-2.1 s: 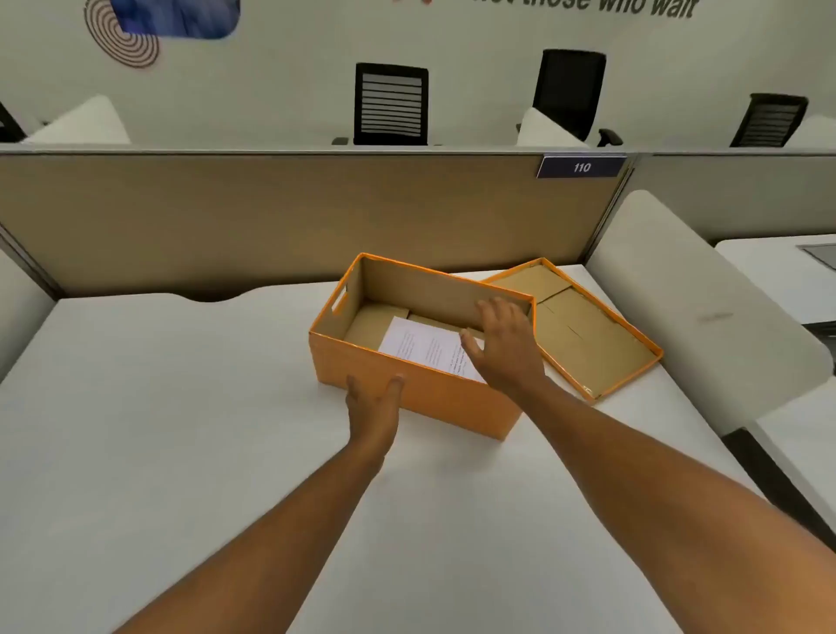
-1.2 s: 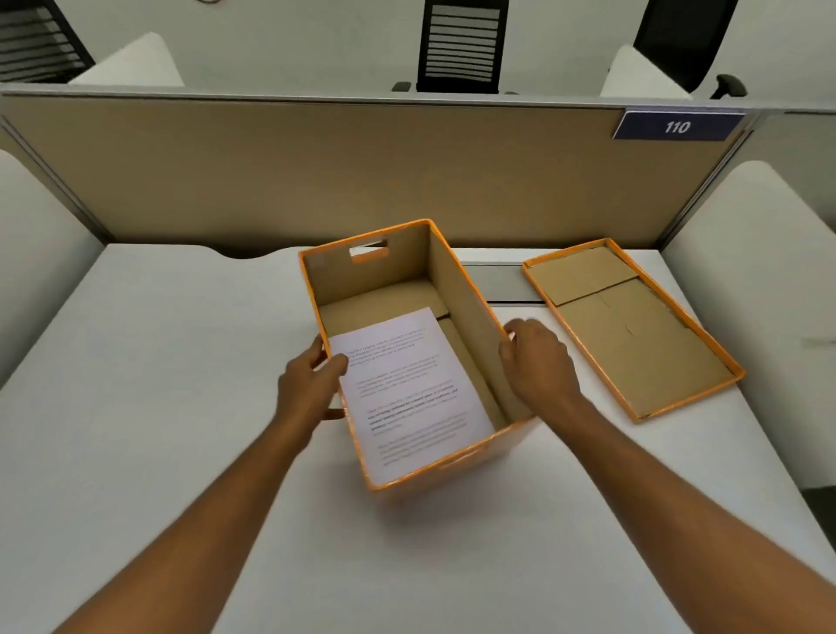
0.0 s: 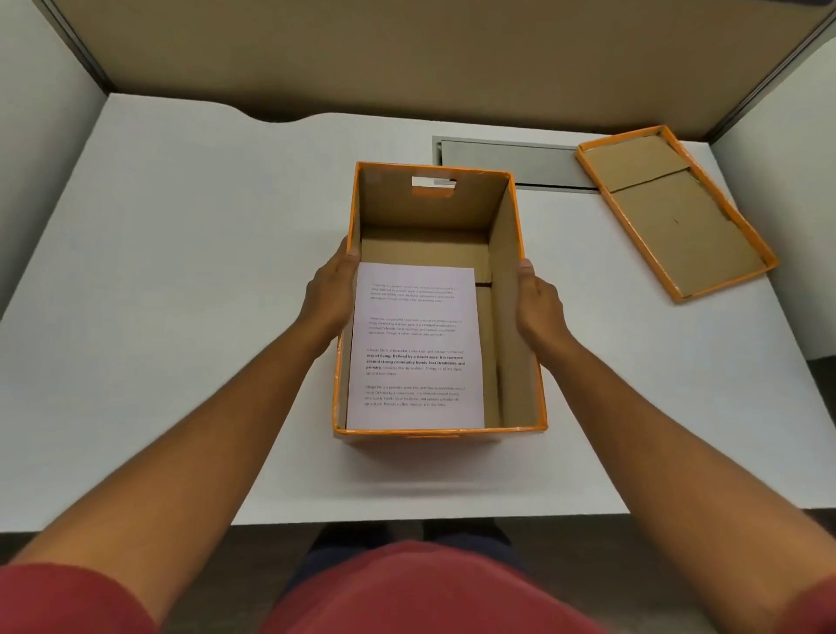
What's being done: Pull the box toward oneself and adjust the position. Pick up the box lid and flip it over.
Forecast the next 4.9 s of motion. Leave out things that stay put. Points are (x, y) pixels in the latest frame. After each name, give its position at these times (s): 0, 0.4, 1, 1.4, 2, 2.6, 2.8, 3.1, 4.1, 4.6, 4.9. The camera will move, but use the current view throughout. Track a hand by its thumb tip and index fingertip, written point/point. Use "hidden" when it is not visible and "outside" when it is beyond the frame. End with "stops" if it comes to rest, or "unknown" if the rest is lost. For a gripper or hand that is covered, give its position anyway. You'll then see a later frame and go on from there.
orange cardboard box: (436, 303) (437, 327) (421, 333) stops
orange box lid: (675, 210) (675, 210) (675, 210) (675, 210) (628, 293) (619, 326) (614, 326) (633, 304) (581, 268) (435, 285) (432, 312)
left hand: (352, 247)/(351, 242) (348, 271)/(347, 263) (457, 289)/(448, 248) (634, 320)/(629, 278) (644, 338)/(641, 312) (641, 386)/(637, 355) (649, 387)/(637, 357) (705, 339)/(657, 323) (738, 317)/(687, 224) (378, 260)/(354, 258) (342, 309)/(330, 305)
right hand: (523, 264)/(514, 304) (524, 286)/(517, 327) (530, 285)/(515, 294) (661, 281)/(677, 275) (645, 376)/(632, 367) (694, 371)/(706, 344) (722, 347)/(742, 327) (805, 289)/(811, 276) (663, 327)/(645, 328) (562, 324)/(569, 305) (529, 350)/(540, 326)

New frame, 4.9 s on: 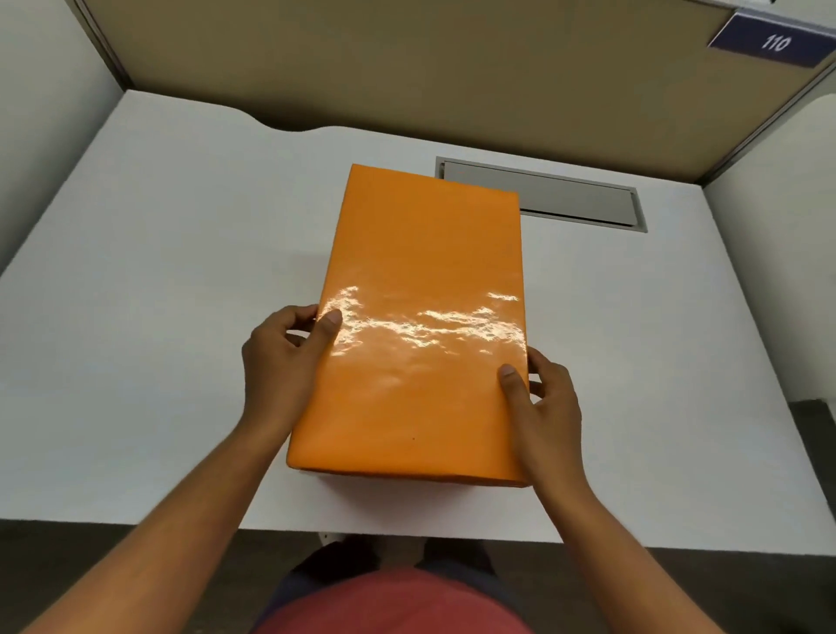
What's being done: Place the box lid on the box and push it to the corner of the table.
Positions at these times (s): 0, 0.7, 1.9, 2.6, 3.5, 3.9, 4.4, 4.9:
orange cardboard box: (411, 386) (411, 386) hidden (412, 361) (378, 350) (139, 288) (33, 256) outside
orange box lid: (422, 324) (429, 337) (415, 368) (424, 342) (386, 333) (224, 268) (149, 244) (134, 224)
left hand: (328, 308)/(317, 305) (331, 327)/(319, 321) (349, 189)/(344, 184) (362, 290)/(344, 292) (344, 295)/(318, 288) (85, 219)/(92, 225) outside/(3, 201) outside/(15, 197)
right hand: (512, 366)/(525, 343) (510, 379)/(523, 358) (504, 207)/(504, 211) (490, 325)/(505, 313) (430, 317)/(457, 307) (192, 244)/(256, 242) (76, 206)/(172, 216) (25, 255)/(74, 214)

